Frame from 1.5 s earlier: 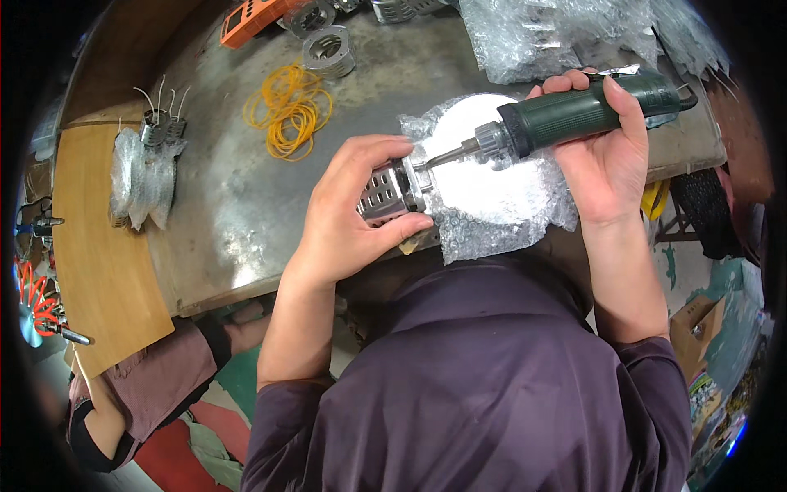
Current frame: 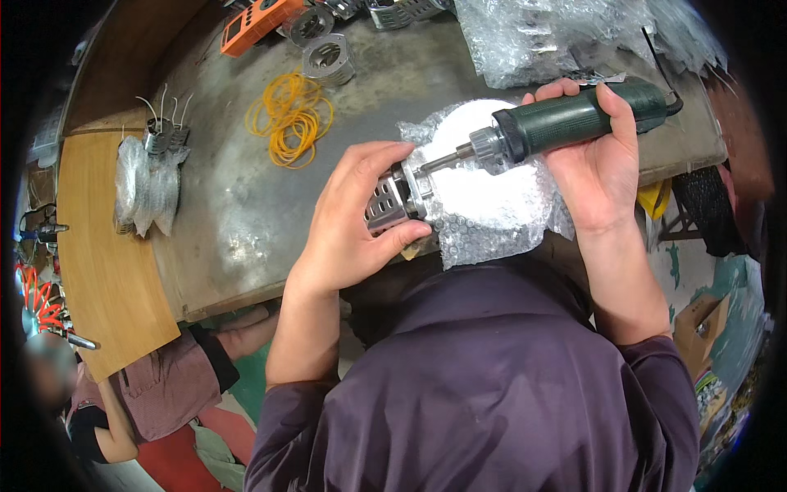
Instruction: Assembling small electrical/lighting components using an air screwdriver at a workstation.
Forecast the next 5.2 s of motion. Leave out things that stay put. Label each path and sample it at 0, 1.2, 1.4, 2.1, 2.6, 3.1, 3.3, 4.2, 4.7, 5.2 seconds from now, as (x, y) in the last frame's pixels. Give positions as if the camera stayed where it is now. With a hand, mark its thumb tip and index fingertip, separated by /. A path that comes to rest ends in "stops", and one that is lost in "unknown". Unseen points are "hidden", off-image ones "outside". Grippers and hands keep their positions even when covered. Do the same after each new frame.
dark green power screwdriver: (566, 123) (565, 141) (565, 140) (667, 106) (680, 109) stops
bubble-wrapped disc with perforated metal housing: (467, 182) (465, 186) (466, 183) (466, 181) (465, 185) (446, 175) (456, 171) (459, 171) (466, 166) (463, 163)
left hand: (428, 228)/(410, 150) (429, 229)/(413, 155) (429, 225)/(414, 151) (401, 223)/(368, 147) (391, 225)/(400, 170) (379, 243)/(390, 232) (459, 244)/(470, 202) (412, 225)/(388, 157) (426, 216)/(405, 146) (414, 218)/(393, 147)
right hand: (607, 90)/(583, 86) (614, 110)/(593, 103) (612, 109)/(594, 105) (682, 134)/(680, 97) (523, 157)/(496, 99) (519, 221)/(530, 194) (570, 132)/(579, 116) (556, 128)/(548, 107) (440, 170)/(436, 143) (601, 158)/(603, 128)

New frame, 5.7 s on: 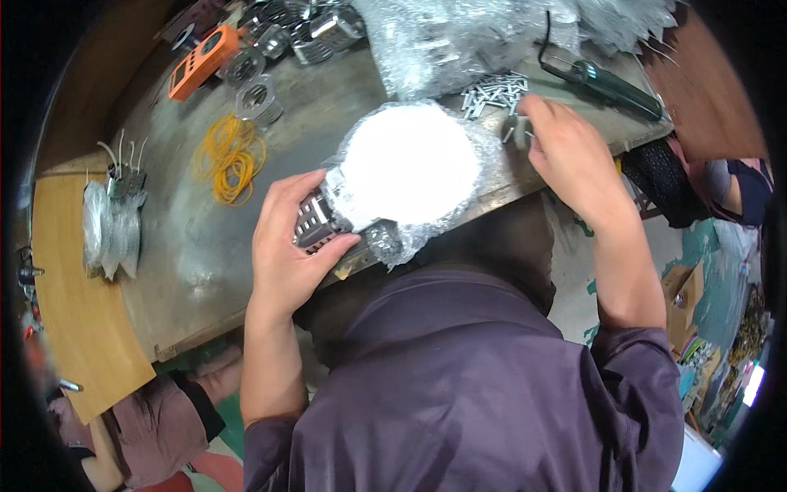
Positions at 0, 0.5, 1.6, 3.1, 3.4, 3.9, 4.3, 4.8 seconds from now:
dark green power screwdriver: (611, 89) (611, 89) (619, 80) (469, 117) (470, 117) (464, 120) (504, 116) (516, 135)
small silver screw: (530, 134) (530, 134) (530, 134) (530, 134) (530, 134) (530, 134) (530, 134) (371, 201)
left hand: (354, 235)/(323, 174) (356, 234)/(330, 170) (355, 235)/(322, 175) (360, 241)/(326, 172) (358, 238)/(326, 171) (354, 238)/(326, 172) (358, 235)/(323, 171) (358, 208)/(355, 194)
right hand: (543, 138)/(528, 110) (375, 206)/(348, 184) (635, 119)/(630, 76) (520, 78)/(498, 76) (515, 81)/(494, 79) (512, 81)/(489, 79) (560, 84)/(527, 72) (574, 101)/(540, 84)

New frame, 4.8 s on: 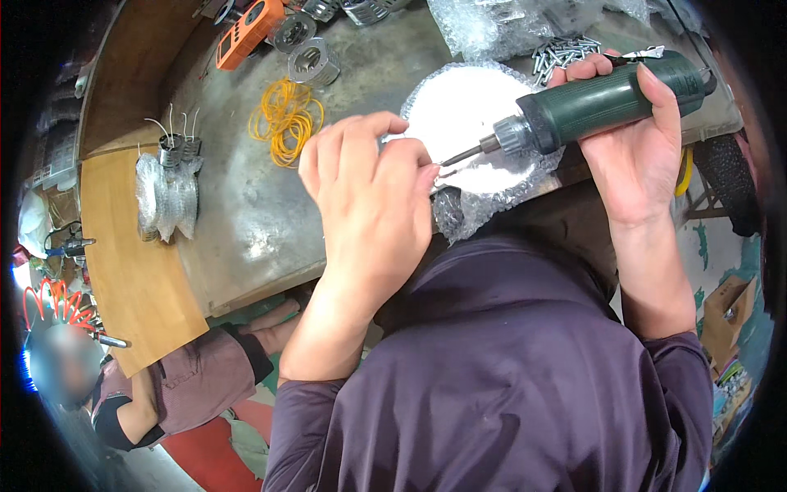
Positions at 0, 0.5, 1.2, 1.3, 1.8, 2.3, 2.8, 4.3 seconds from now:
dark green power screwdriver: (590, 107) (589, 112) (577, 106) (574, 104) (557, 107) (549, 105) (550, 109) (543, 79)
bubble-wrapped disc with perforated metal housing: (461, 143) (461, 143) (461, 143) (461, 143) (461, 143) (446, 151) stops
small silver screw: (435, 167) (425, 175) (422, 171) (420, 171) (414, 177) (409, 181) hidden hidden
left hand: (421, 175)/(417, 161) (423, 181)/(420, 175) (424, 171)/(411, 129) (423, 172)/(409, 129) (426, 189)/(388, 121) (421, 212)/(375, 146) (427, 221)/(367, 149) (423, 211)/(375, 149)
right hand: (650, 76)/(612, 53) (656, 83)/(617, 59) (631, 75)/(598, 63) (629, 72)/(595, 62) (609, 67)/(577, 60) (600, 62)/(567, 62) (600, 65)/(567, 63) (576, 42)/(550, 44)

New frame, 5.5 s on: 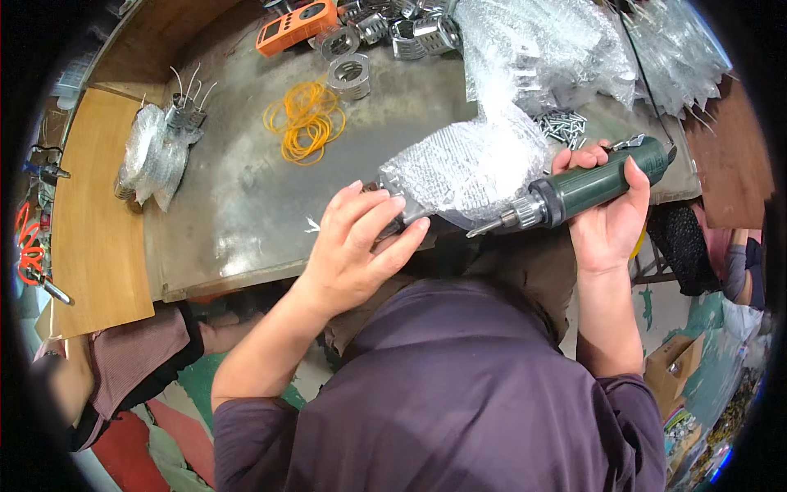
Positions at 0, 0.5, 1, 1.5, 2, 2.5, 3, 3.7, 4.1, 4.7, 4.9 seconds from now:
dark green power screwdriver: (590, 187) (574, 145) (545, 147) (541, 151) (538, 154) (534, 155) (529, 153) (540, 171) (608, 162) (693, 157) (650, 148)
bubble-wrapped disc with perforated metal housing: (453, 176) (443, 184) (455, 194) (452, 190) (453, 198) (450, 198) (449, 198) (453, 197) (449, 197) (446, 197) (458, 194)
left hand: (396, 238)/(420, 233) (489, 264)/(507, 235) (432, 245)/(410, 164) (488, 281)/(489, 235) (424, 247)/(389, 181) (421, 252)/(384, 183) (418, 254)/(385, 185) (415, 249)/(378, 185) (417, 249)/(378, 185) (397, 246)/(371, 186) (402, 242)/(375, 181)
right hand: (633, 163)/(608, 147) (623, 125)/(592, 115) (593, 121)/(565, 113) unknown

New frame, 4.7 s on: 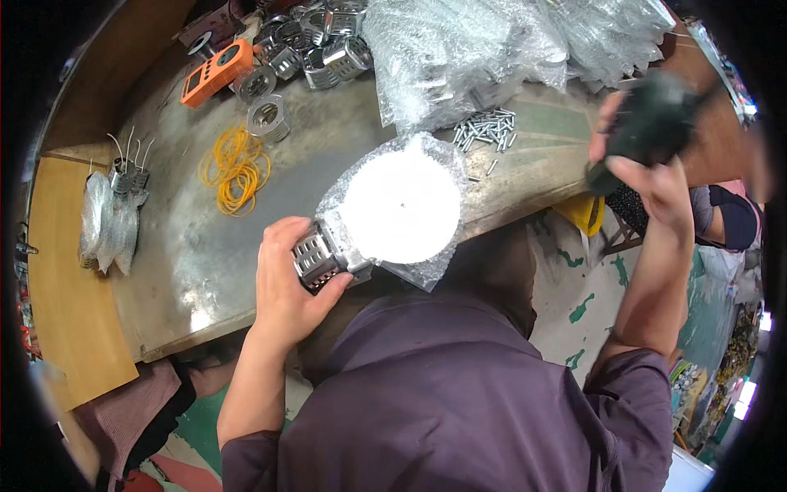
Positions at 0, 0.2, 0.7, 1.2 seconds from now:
dark green power screwdriver: (644, 128) (598, 124) (605, 175) hidden
bubble-wrapped disc with perforated metal housing: (384, 219) (395, 214) (421, 161) (426, 134)
left hand: (345, 275)/(306, 223) (349, 270)/(309, 217) (389, 160)/(298, 42) (363, 131)/(362, 81)
right hand: (613, 154)/(600, 107) (610, 149)/(603, 109) (416, 167)/(388, 48) (452, 74)/outside

